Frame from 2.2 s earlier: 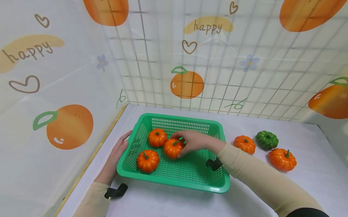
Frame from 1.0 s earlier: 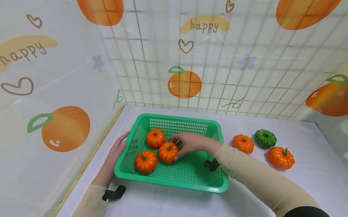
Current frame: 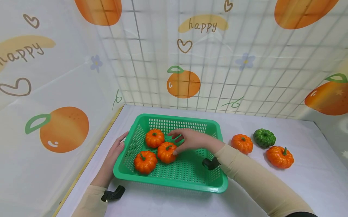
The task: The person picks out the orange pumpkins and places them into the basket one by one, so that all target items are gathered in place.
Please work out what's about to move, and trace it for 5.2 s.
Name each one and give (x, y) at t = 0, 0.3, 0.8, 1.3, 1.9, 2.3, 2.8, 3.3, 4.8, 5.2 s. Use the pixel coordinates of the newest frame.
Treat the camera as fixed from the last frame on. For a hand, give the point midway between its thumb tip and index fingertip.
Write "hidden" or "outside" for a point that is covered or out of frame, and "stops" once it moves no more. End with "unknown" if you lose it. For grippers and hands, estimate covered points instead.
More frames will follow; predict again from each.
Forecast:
right hand: (169, 145) (170, 142) (173, 136) (187, 131) (212, 131) (222, 134) (234, 135) (241, 134) (241, 140) (240, 142)

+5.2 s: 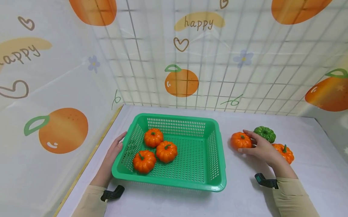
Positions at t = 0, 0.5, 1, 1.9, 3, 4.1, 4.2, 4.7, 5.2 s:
orange pumpkin: (241, 141) (241, 139) (240, 138) (237, 132) (210, 126) (190, 134) (189, 134) (185, 137) (183, 141)
right hand: (239, 140) (240, 138) (239, 135) (237, 130) (209, 124) (188, 133) (187, 134) (183, 137) (182, 140)

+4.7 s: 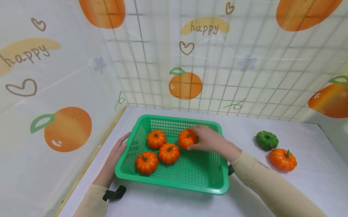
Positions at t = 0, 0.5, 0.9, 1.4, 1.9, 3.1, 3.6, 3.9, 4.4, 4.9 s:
right hand: (186, 139) (184, 142) (183, 143) (183, 141) (188, 137) (235, 138) (253, 145) (264, 149) (280, 154) (289, 156)

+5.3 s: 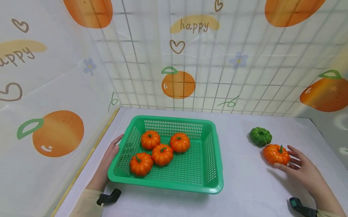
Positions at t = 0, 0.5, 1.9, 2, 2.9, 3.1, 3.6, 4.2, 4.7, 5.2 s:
large orange pumpkin: (276, 155) (276, 154) (275, 149) (272, 146) (244, 136) (236, 136) (214, 136) (197, 143) (189, 151) (187, 157)
right hand: (280, 153) (279, 154) (278, 146) (275, 145) (246, 135) (239, 134) (217, 134) (198, 142) (190, 149) (187, 155)

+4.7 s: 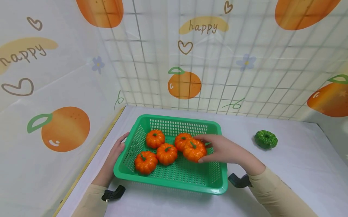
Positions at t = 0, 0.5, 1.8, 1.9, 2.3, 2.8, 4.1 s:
large orange pumpkin: (195, 151) (191, 157) (186, 164) stops
right hand: (194, 149) (192, 155) (188, 163) stops

